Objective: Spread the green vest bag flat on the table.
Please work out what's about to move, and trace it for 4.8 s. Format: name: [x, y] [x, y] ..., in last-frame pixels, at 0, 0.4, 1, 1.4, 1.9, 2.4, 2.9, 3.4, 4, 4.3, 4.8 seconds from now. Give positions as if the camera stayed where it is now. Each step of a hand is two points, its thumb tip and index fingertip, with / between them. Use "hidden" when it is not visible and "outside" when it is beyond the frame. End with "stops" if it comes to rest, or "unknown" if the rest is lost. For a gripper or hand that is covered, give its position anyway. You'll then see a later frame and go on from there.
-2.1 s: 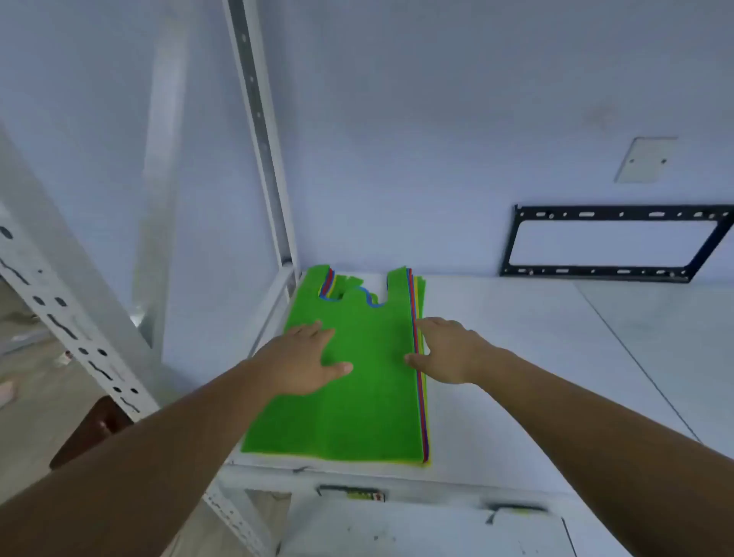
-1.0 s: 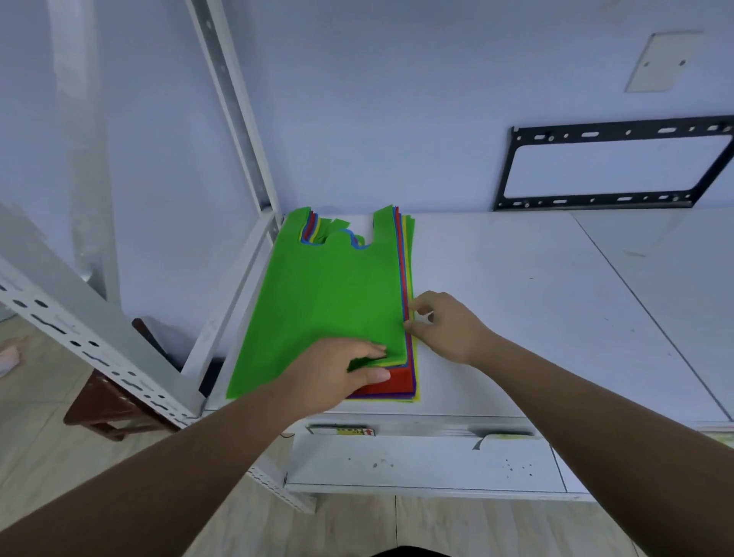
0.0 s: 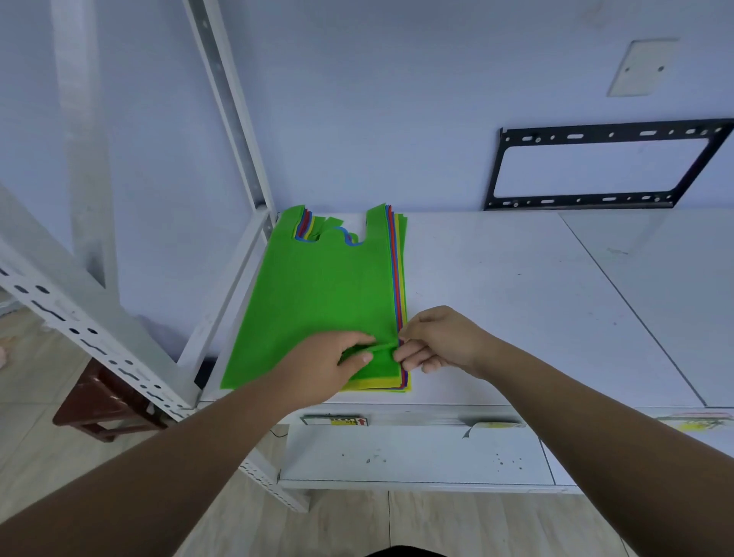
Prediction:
green vest bag: [327, 303] [326, 303] [318, 297] [349, 281] [376, 309] [470, 205] [489, 312] [492, 313] [499, 312] [498, 313] [483, 306]
left hand: [371, 355]/[374, 347] [375, 375]/[379, 335] [390, 354]/[390, 338] [316, 329]/[327, 336] [335, 324]/[338, 335] [413, 195]/[414, 191] [441, 325]/[431, 329] [501, 367]/[475, 314] [498, 366]/[473, 315] [499, 366]/[473, 313] [370, 313]/[363, 306]
right hand: [403, 333]/[400, 340] [408, 335]/[402, 340] [367, 327]/[365, 337] [408, 294]/[401, 300] [438, 328]/[439, 344] [556, 205]/[542, 215] [567, 337]/[561, 330] [560, 335]/[554, 339] [533, 200]/[520, 195] [547, 240]/[539, 240] [426, 294]/[416, 297]

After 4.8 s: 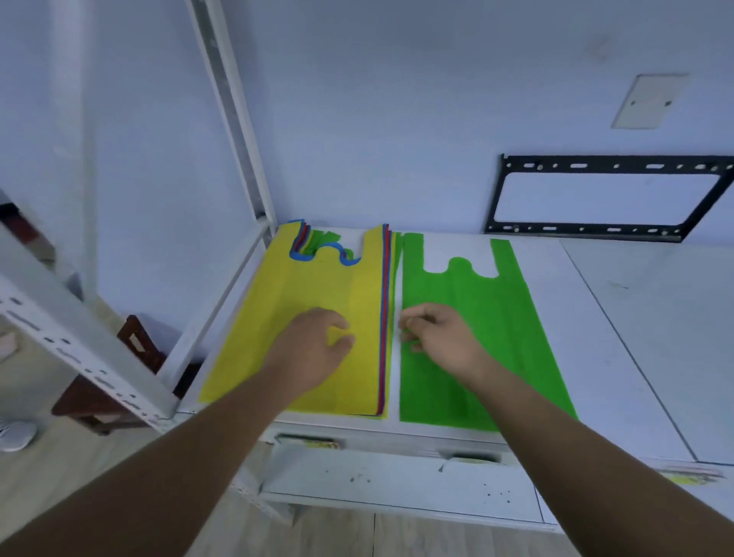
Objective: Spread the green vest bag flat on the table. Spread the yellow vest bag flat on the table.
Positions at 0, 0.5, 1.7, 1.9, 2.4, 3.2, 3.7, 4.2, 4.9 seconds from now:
yellow vest bag: [312, 324] [297, 324] [297, 321] [301, 318] [298, 315] [304, 323] [332, 338] [365, 328] [625, 221]
left hand: [352, 336]/[347, 327] [327, 407]/[331, 360] [321, 406]/[331, 369] [319, 396]/[327, 369] [313, 374]/[308, 384] [315, 412]/[338, 415] [246, 321]/[273, 341] [304, 325]/[304, 346] [584, 180]/[575, 184]
right hand: [410, 320]/[399, 322] [381, 323]/[371, 326] [388, 343]/[378, 351] [386, 342]/[378, 349] [394, 338]/[387, 343] [338, 333]/[341, 340] [389, 354]/[390, 363] [431, 330]/[434, 358] outside

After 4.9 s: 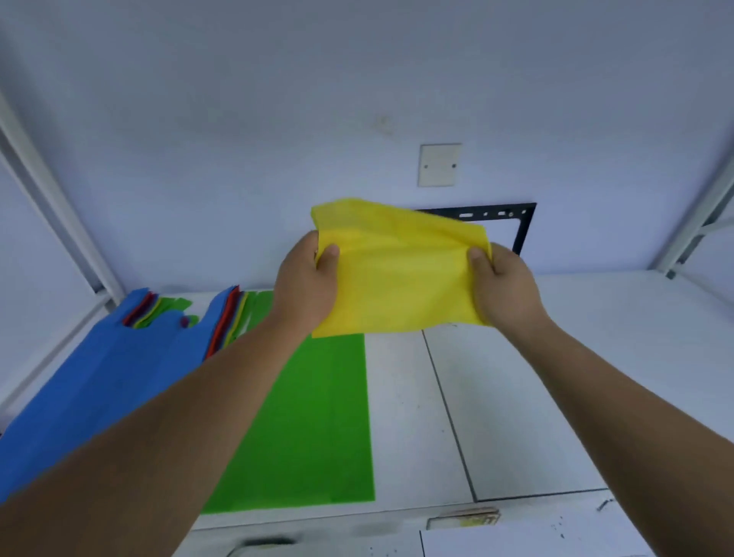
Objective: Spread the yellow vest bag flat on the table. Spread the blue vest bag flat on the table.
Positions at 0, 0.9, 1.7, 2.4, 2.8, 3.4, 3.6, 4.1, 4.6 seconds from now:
yellow vest bag: [401, 273] [440, 399] [447, 382] stops
blue vest bag: [103, 385] [103, 385] [103, 385] [163, 385] [167, 384] [164, 384] [154, 382] [169, 380] [195, 401]
left hand: [330, 246]/[332, 248] [388, 400]/[391, 399] [322, 402]/[314, 377] [106, 522]/[120, 463] [98, 483]/[106, 482] [103, 496]/[113, 481] [79, 457]/[41, 483] [65, 520]/[80, 523] [52, 458]/[55, 480]
right hand: [477, 249]/[470, 269] [513, 414]/[532, 427] [383, 365]/[390, 357] [174, 476]/[141, 472] [166, 476]/[156, 461] [174, 456]/[167, 448] [158, 423]/[162, 444] [141, 421]/[141, 425] [186, 436]/[186, 459]

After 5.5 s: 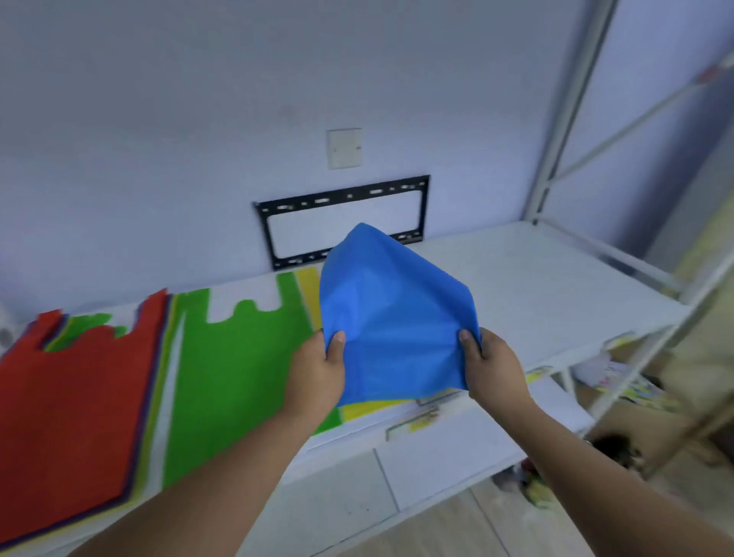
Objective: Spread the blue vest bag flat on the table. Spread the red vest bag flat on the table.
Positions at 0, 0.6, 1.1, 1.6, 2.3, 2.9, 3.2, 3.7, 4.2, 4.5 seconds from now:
blue vest bag: [396, 322] [494, 242] [497, 203] [511, 284] [138, 310] stops
red vest bag: [75, 419] [75, 419] [75, 419] [75, 419] [75, 419] [75, 419] [75, 419] [73, 425] [128, 407] [131, 404]
left hand: [338, 333]/[338, 355] [422, 261]/[419, 285] [436, 238]/[438, 257] [459, 316]/[462, 333] [447, 321]/[420, 307] [195, 475]/[172, 466] [120, 500]/[87, 492] [89, 447]/[57, 476] [60, 443]/[19, 481] [57, 440]/[65, 432]
right hand: [466, 331]/[471, 359] [523, 260]/[523, 284] [525, 229]/[531, 249] [541, 304]/[558, 305] [501, 298]/[497, 284] [297, 385]/[296, 359] [215, 431]/[196, 413] [153, 422]/[138, 418] [103, 420]/[88, 432] [70, 409]/[76, 457]

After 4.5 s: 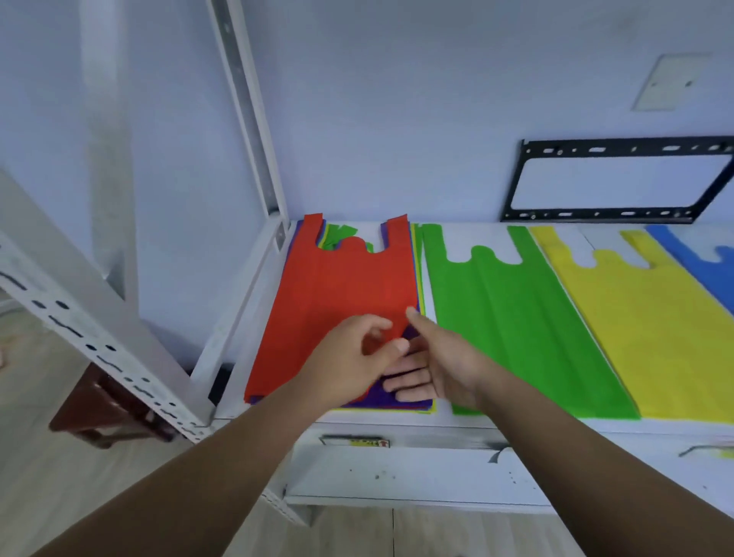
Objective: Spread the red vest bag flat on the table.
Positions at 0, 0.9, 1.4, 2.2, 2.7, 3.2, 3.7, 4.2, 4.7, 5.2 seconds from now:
red vest bag: [338, 310] [367, 326] [565, 301] outside outside outside outside outside stops
left hand: [401, 339]/[391, 332] [327, 324]/[322, 344] [475, 294]/[467, 302] outside outside outside outside outside [617, 446]/[554, 426] [412, 460]/[368, 454]
right hand: [399, 313]/[387, 355] [429, 337]/[440, 357] [626, 333]/[611, 350] outside outside outside outside outside [660, 372]/[632, 332] [482, 369]/[477, 334]

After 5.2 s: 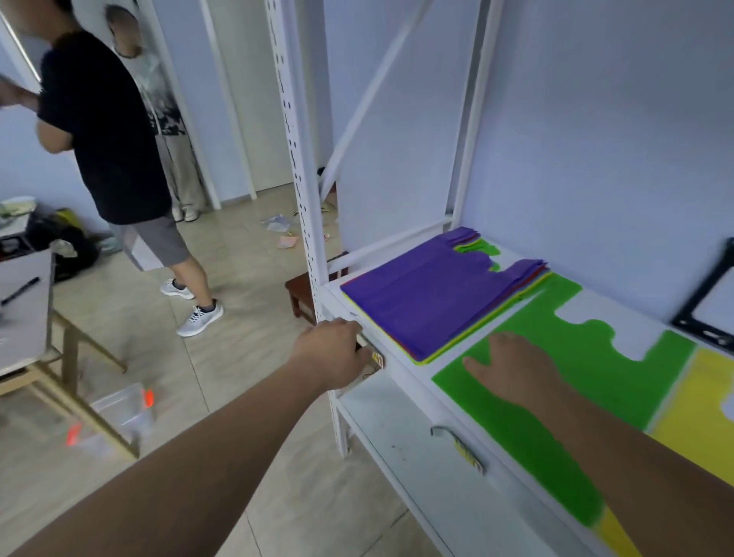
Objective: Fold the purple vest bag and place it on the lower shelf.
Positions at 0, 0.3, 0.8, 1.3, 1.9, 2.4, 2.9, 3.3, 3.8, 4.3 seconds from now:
purple vest bags: [436, 293] [436, 293] [428, 296] [420, 287] [428, 272] [420, 277] [417, 282] [412, 278] stops
left hand: [368, 345]/[357, 333] [379, 290]/[369, 283] [386, 274]/[382, 266] [382, 265]/[385, 267] [376, 270]/[378, 275] [375, 265]/[381, 270] [386, 271]/[394, 261] [401, 326]/[422, 308] [407, 315]/[423, 306] [401, 322]/[422, 310]
right hand: [463, 356]/[493, 347] [461, 308]/[487, 315] [460, 306]/[474, 312] [457, 339]/[432, 312] [448, 319]/[431, 314] [438, 312]/[429, 313] [426, 318]/[416, 317] [402, 325]/[413, 321] [399, 337]/[409, 321] [409, 329]/[413, 325]

